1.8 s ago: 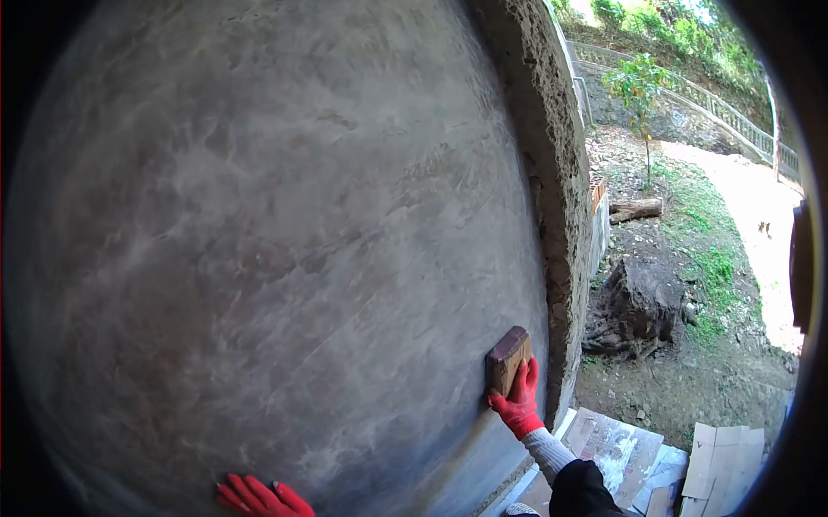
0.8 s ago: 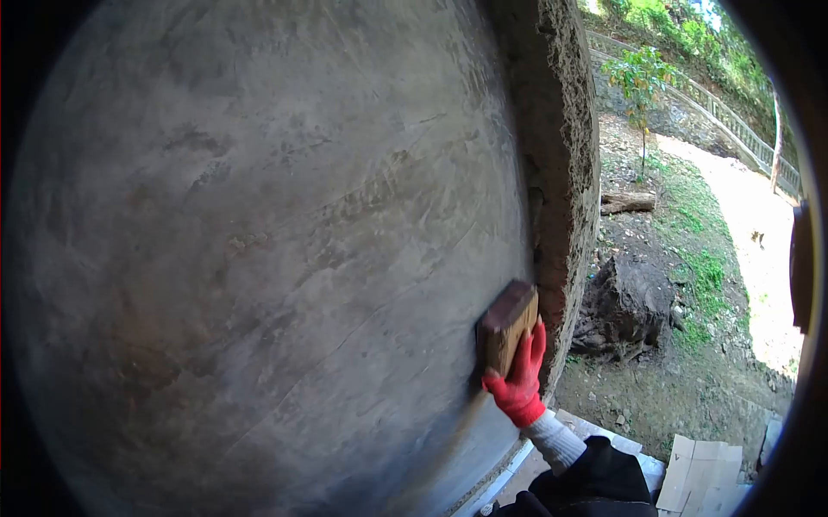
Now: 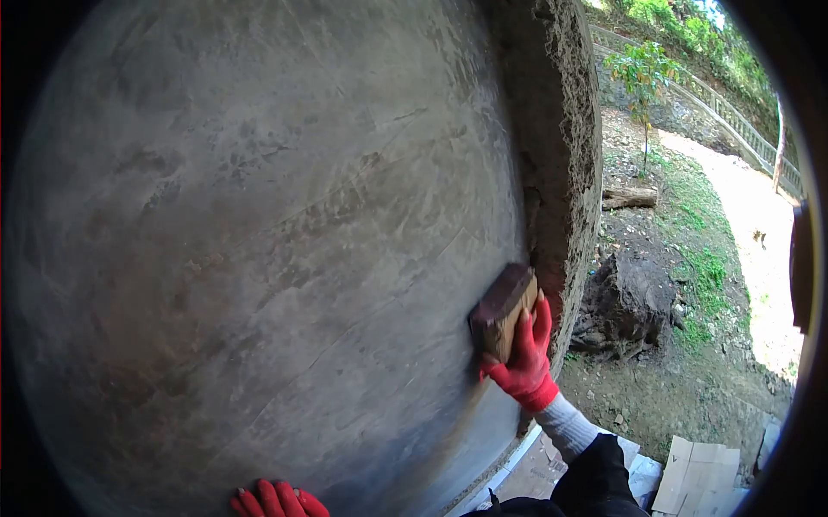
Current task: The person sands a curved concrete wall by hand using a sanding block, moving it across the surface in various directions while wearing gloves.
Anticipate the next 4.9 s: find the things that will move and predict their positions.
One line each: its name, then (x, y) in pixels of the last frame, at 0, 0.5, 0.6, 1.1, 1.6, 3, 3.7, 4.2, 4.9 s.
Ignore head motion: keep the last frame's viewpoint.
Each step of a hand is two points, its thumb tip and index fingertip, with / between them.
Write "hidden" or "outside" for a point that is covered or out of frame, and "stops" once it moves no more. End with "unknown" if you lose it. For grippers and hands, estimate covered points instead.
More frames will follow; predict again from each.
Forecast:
wooden sanding block: (505, 311) (507, 336) (502, 260) (486, 282) (491, 349) (486, 213) (466, 387) (437, 373) (405, 456)
left hand: (290, 493)/(280, 483) (291, 497)/(280, 486) (290, 497)/(282, 485) (287, 495)/(284, 486) (286, 496)/(281, 486) (288, 495)/(277, 485) (287, 513)/(272, 504) outside/(233, 516) outside
right hand: (478, 358)/(525, 304) (478, 376)/(524, 330) (475, 315)/(526, 243) (458, 346)/(510, 268) (466, 393)/(513, 344) (460, 259)/(517, 164) (439, 427)/(490, 381) (411, 416)/(463, 358) (388, 475)/(411, 459)

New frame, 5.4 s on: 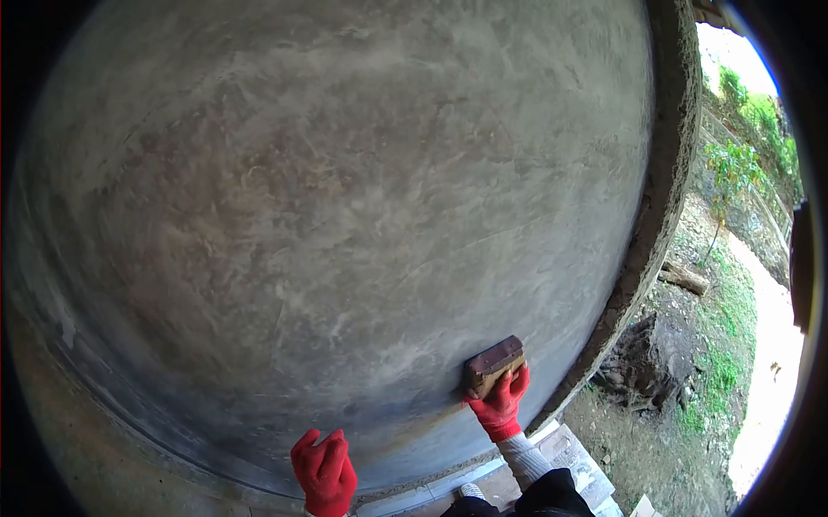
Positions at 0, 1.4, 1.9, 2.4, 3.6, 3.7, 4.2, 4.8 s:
wooden sanding block: (495, 367) (404, 290) (335, 310) (289, 363) (255, 390) (207, 370) (153, 337) (179, 387)
left hand: (335, 448)/(341, 440) (290, 493)/(287, 483) (285, 493)/(276, 486) (272, 501)/(260, 495) (284, 388)/(227, 382) (251, 374)/(181, 359) (202, 348)/(141, 331) (217, 389)/(172, 382)
right hand: (462, 391)/(508, 364) (364, 311)/(424, 250) (302, 336)/(344, 274) (279, 391)/(284, 353) (293, 422)/(268, 397) (305, 439)/(275, 418) (364, 473)/(356, 451) (367, 485)/(357, 467)

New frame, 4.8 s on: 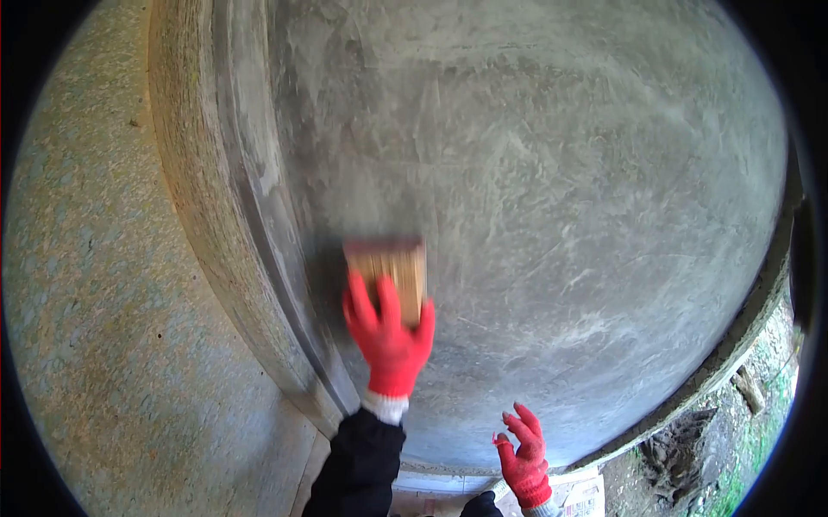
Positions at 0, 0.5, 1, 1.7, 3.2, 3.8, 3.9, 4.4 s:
wooden sanding block: (387, 282) (365, 300) (359, 282) (496, 351) (745, 293) (740, 297) (688, 367) (706, 346)
left hand: (426, 298)/(387, 273) (398, 317)/(360, 291) (395, 300)/(354, 273) (520, 375)/(497, 348) (592, 316)/(587, 290) (593, 316)/(587, 285) stops
right hand: (498, 437)/(506, 415) (484, 444)/(488, 423) (475, 447)/(478, 428) (481, 408)/(509, 381) (732, 294)/(758, 286) (716, 318)/(747, 307) (665, 376)/(701, 366) (683, 356)/(718, 346)

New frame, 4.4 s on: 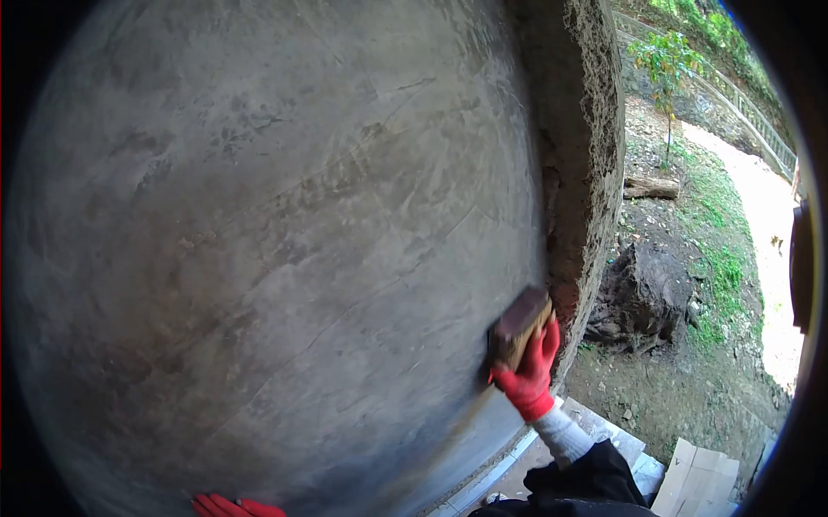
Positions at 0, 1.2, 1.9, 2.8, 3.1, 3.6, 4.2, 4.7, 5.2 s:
wooden sanding block: (520, 328) (520, 355) (509, 250) (501, 374) (524, 234) (507, 241) (494, 286) (455, 354) (435, 397)
left hand: (243, 498)/(208, 487) (266, 498)/(235, 490) (266, 498)/(234, 489) (260, 498)/(232, 488) (261, 497)/(235, 487) (261, 497)/(235, 487) (265, 495)/(241, 486) (271, 495)/(246, 488) (280, 507)/(256, 499)
right hand: (490, 362)/(539, 321) (496, 385)/(535, 352) (482, 288)/(534, 215) (477, 401)/(516, 371) (499, 258)/(551, 194) (485, 261)/(535, 189) (473, 308)/(522, 242) (434, 383)/(479, 334) (416, 418)/(445, 394)

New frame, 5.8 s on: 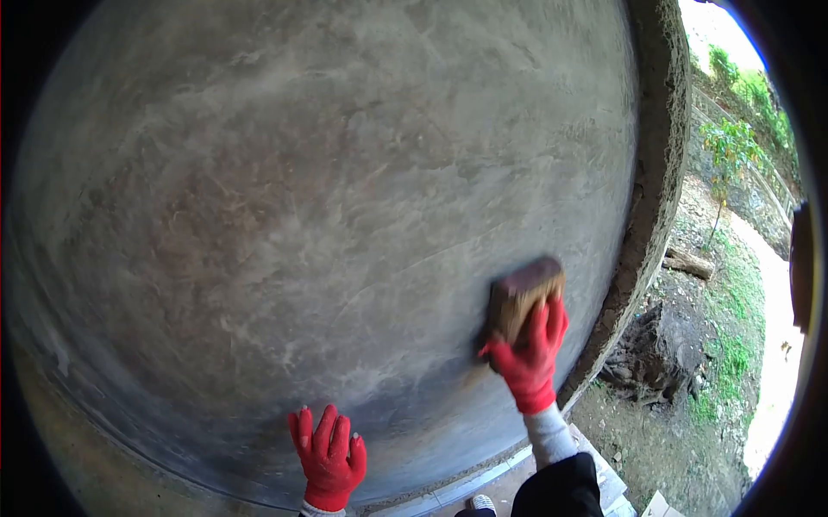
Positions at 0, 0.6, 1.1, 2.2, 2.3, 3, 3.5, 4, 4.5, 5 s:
wooden sanding block: (524, 304) (496, 268) (436, 336) (333, 372) (300, 335) (288, 401) (247, 397) (194, 380) (168, 394) (148, 402)
left hand: (353, 437)/(342, 418) (330, 447)/(315, 424) (293, 452)/(267, 425) (278, 475)/(248, 448) (281, 477)/(250, 452) (319, 491)/(282, 469) (324, 451)/(273, 429) (238, 401)/(188, 390) (211, 406)/(163, 397) (188, 409)/(141, 402)
right hand: (492, 333)/(539, 296) (464, 290)/(514, 235) (411, 359)/(444, 328) (317, 389)/(328, 361) (284, 358)/(292, 317) (285, 428)/(276, 406) (270, 429)/(239, 402) (346, 468)/(315, 450) (383, 484)/(364, 469) (387, 489)/(367, 479)

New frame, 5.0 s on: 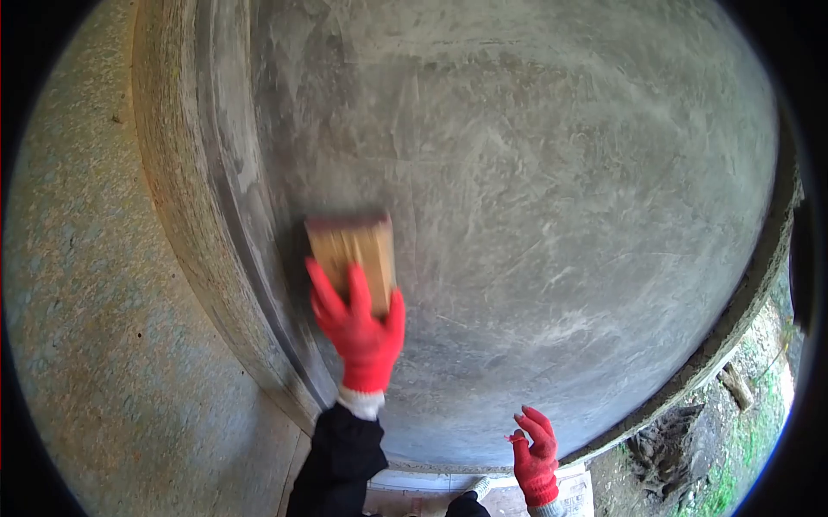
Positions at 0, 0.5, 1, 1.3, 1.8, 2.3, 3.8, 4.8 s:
wooden sanding block: (352, 265) (353, 280) (446, 318) (531, 354) (714, 311) (704, 323) (674, 358) (705, 329)
left hand: (395, 290)/(353, 261) (390, 303)/(352, 275) (464, 342)/(447, 314) (535, 379)/(530, 348) (538, 363)/(543, 344) (525, 365)/(524, 352) (592, 336)/(608, 320) (595, 339)/(610, 325)
right hand: (520, 432)/(515, 416) (508, 444)/(509, 426) (492, 444)/(512, 417) (504, 391)/(537, 373) (705, 307)/(730, 314) (689, 324)/(721, 315) (653, 373)/(682, 360) (692, 334)/(719, 323)

